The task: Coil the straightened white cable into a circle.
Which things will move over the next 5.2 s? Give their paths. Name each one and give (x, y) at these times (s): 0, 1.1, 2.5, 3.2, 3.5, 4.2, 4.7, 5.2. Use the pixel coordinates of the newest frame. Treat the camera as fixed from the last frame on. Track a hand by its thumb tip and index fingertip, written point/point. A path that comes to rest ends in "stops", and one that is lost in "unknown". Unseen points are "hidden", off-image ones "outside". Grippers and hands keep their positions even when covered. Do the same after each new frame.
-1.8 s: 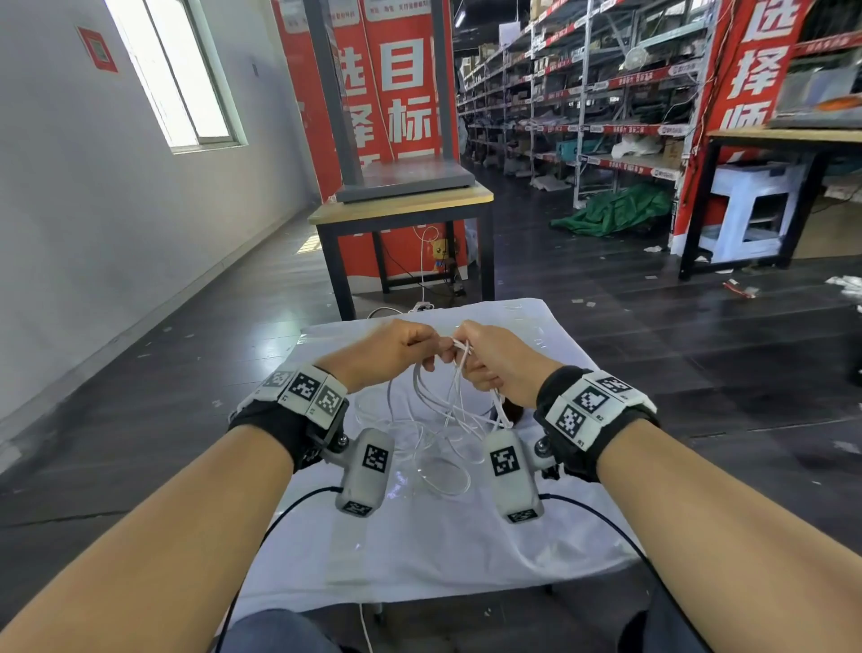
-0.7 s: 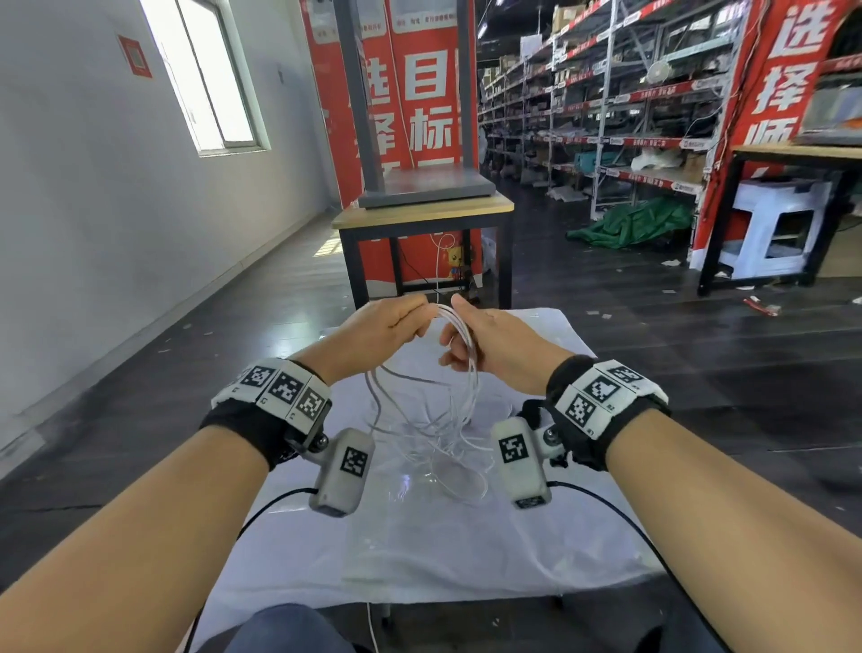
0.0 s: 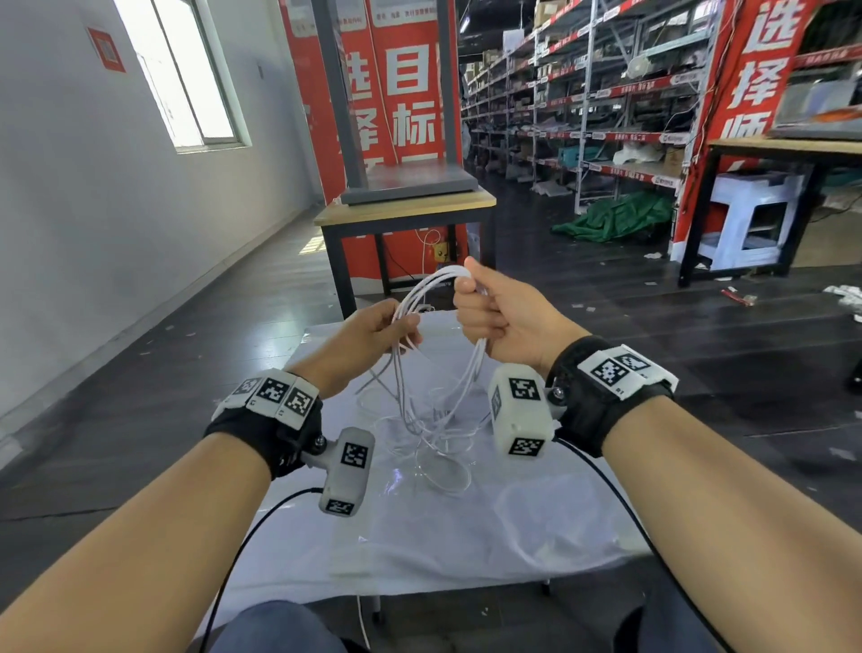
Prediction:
long white cable: (438, 353) (480, 368) (444, 395) (442, 372) (446, 367) (445, 351) (451, 371) (465, 372)
left hand: (418, 312)/(419, 326) (381, 356)/(388, 370) (436, 367)/(432, 356) (376, 378)/(374, 398) (365, 392)/(362, 410) (393, 254)/(407, 265) (414, 285)/(433, 289) (455, 396)/(451, 396)
right hand: (464, 260)/(467, 290) (617, 267)/(592, 272) (436, 355)/(448, 384) (497, 304)/(492, 328) (508, 298)/(502, 320) (503, 301)/(498, 325) (463, 313)/(459, 345) (500, 303)/(482, 326)

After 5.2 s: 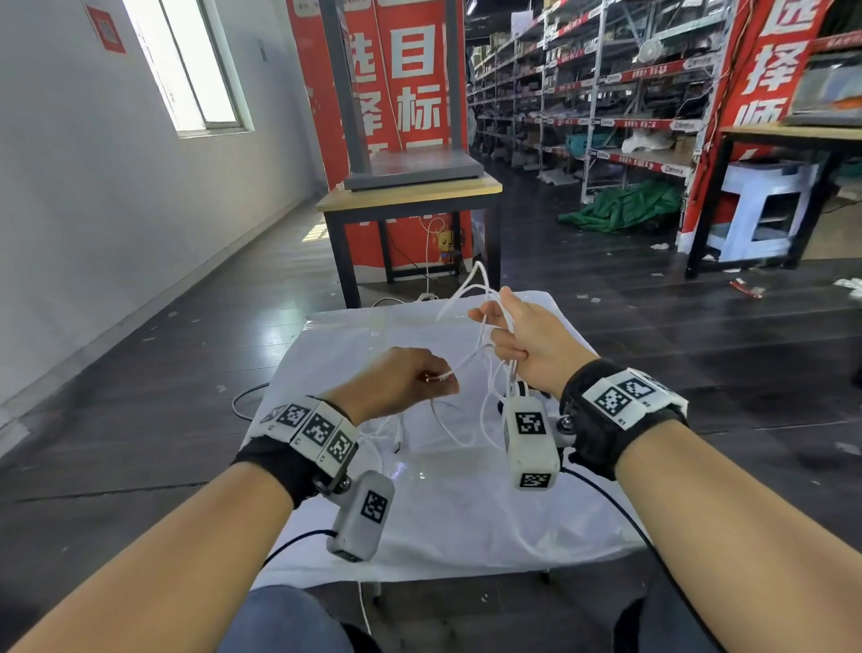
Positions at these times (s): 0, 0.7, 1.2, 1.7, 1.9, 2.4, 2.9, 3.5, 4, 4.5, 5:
long white cable: (469, 361) (466, 385) (478, 387) (483, 381) (472, 383) (406, 400) (478, 393) (455, 381) (474, 364) (458, 376) (451, 383)
left hand: (457, 385)/(454, 385) (418, 343)/(429, 345) (457, 358)/(463, 379) (465, 390)/(481, 390) (442, 389)/(430, 382) (372, 378)/(384, 393) (335, 384)/(372, 390) (446, 323)/(456, 333) (348, 358)/(350, 323) (459, 332)/(464, 324) (440, 322)/(442, 339)
right hand: (505, 291)/(486, 314) (514, 305)/(486, 329) (508, 306)/(482, 329) (506, 299)/(477, 321) (516, 300)/(486, 320) (588, 294)/(551, 299) (556, 294)/(520, 312) (475, 313)/(470, 346) (506, 287)/(499, 312) (460, 303)/(460, 335) (461, 299)/(462, 333)

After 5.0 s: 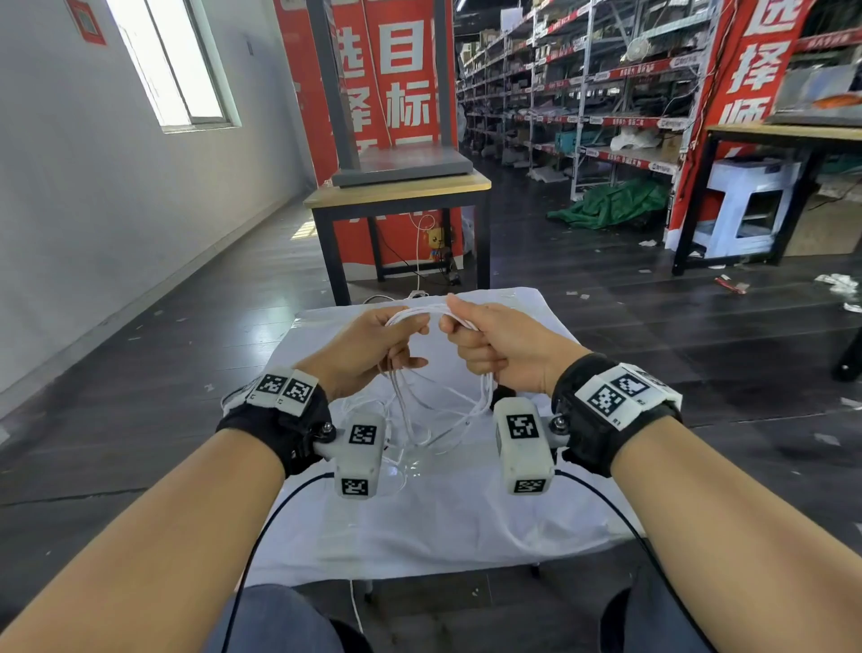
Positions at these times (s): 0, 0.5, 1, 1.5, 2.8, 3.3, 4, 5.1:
long white cable: (438, 380) (424, 387) (429, 394) (437, 348) (433, 349) (427, 357) (424, 360) (472, 351)
left hand: (427, 318)/(429, 335) (421, 302)/(405, 333) (445, 327)/(447, 343) (418, 343)/(431, 349) (417, 348)/(413, 354) (404, 346)/(406, 350) (408, 353)/(424, 364) (380, 389)/(383, 396)
right hand: (447, 295)/(449, 329) (452, 312)/(429, 342) (426, 312)/(446, 347) (479, 275)/(478, 298) (490, 293)/(486, 296) (464, 306)/(461, 317) (458, 304)/(449, 331) (600, 251)/(585, 250)

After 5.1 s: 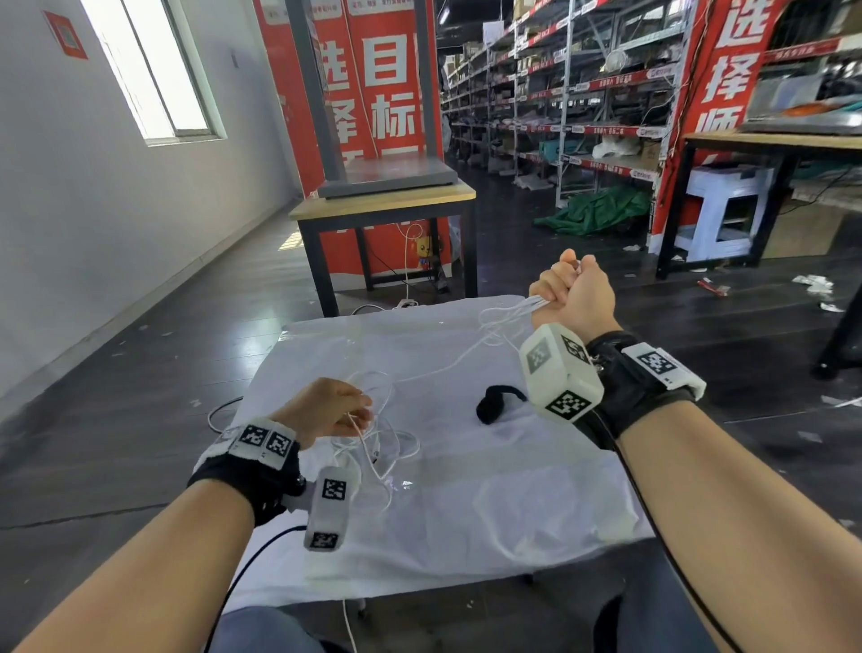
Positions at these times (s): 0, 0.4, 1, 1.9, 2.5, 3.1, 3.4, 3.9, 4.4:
long white cable: (458, 361) (451, 415) (451, 382) (433, 412) (429, 368) (437, 364) (440, 365) (418, 375) (469, 330)
left hand: (368, 401)/(371, 408) (411, 398)/(416, 399) (440, 338)/(437, 346) (443, 333)/(448, 357) (404, 344)/(418, 351) (395, 340)/(402, 343) (408, 359)/(416, 356) (386, 345)/(405, 345) (396, 373)/(401, 404)
right hand: (580, 259)/(565, 259) (533, 266)/(504, 284) (448, 305)/(433, 361) (434, 315)/(448, 357) (467, 284)/(472, 316) (474, 351)/(459, 338) (486, 338)/(478, 329) (438, 340)/(444, 362) (543, 269)/(537, 278)

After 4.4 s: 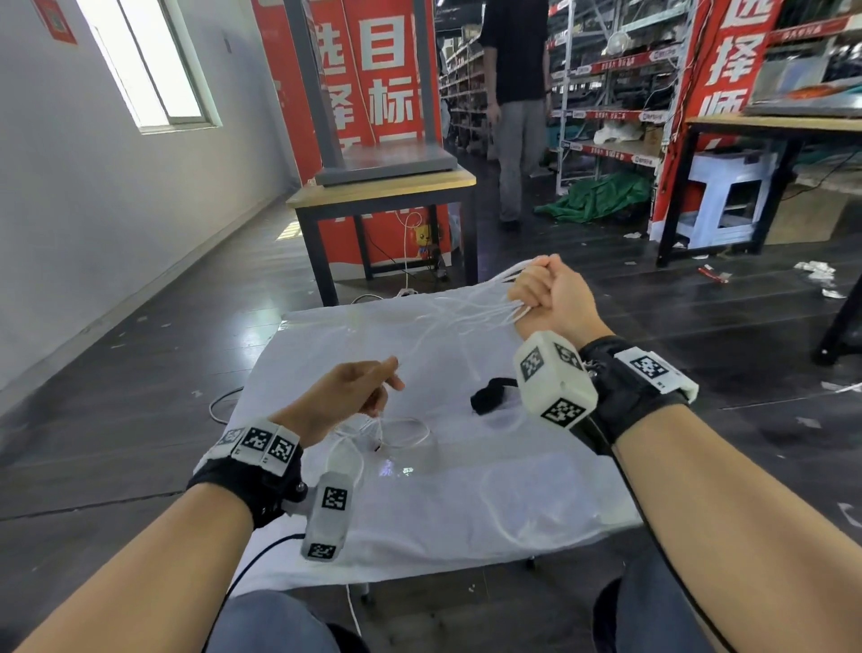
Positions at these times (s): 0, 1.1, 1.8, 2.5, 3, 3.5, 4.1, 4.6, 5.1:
long white cable: (471, 316) (439, 378) (432, 399) (457, 358) (445, 381) (450, 400) (432, 419) (432, 386) (442, 364)
left hand: (398, 360)/(403, 391) (427, 349)/(414, 370) (410, 349)/(386, 354) (355, 348)/(356, 365) (290, 310)/(296, 315) (398, 333)/(407, 299) (443, 361)/(452, 366) (424, 370)/(419, 375) (406, 355)/(418, 355)
right hand: (547, 254)/(541, 263) (427, 325)/(415, 336) (423, 335)/(447, 358) (497, 277)/(500, 302) (456, 313)/(481, 335) (445, 329)/(455, 356) (431, 337)/(454, 368) (449, 316)/(460, 352) (480, 320)/(470, 328)

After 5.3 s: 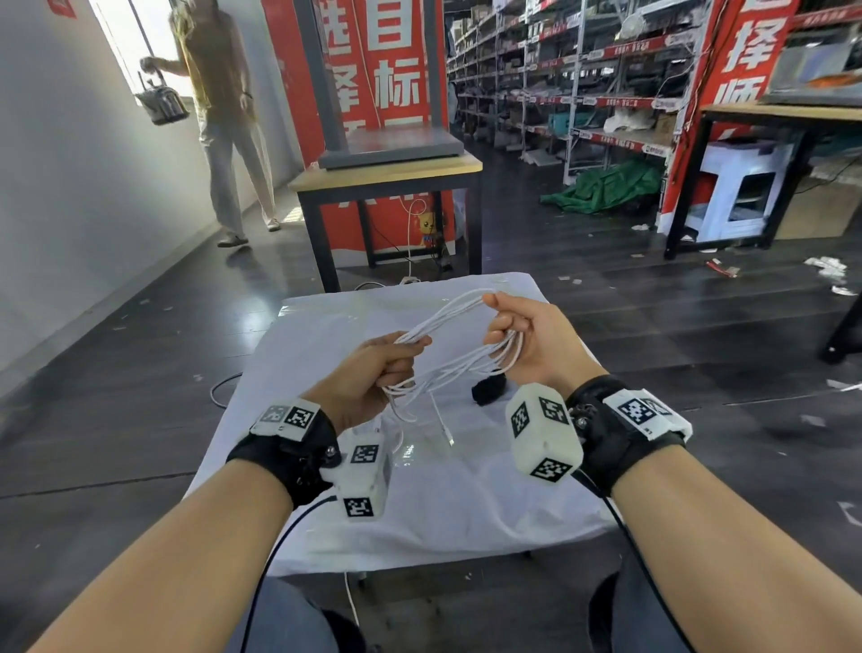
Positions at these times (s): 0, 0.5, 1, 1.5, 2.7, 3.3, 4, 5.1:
long white cable: (448, 353) (458, 353) (465, 367) (468, 350) (486, 328) (505, 312) (473, 338) (488, 337)
left hand: (420, 350)/(430, 343) (424, 347)/(436, 342) (448, 377)/(461, 383) (443, 351)/(430, 374) (433, 330)/(444, 344) (431, 340)/(433, 341) (470, 357)/(474, 353) (472, 365)/(480, 363)
right hand: (494, 298)/(485, 300) (508, 313)/(502, 319) (512, 326)/(510, 333) (527, 305)/(524, 314) (553, 289)/(549, 298) (559, 266)/(533, 282) (463, 333)/(471, 346) (482, 315)/(476, 327)

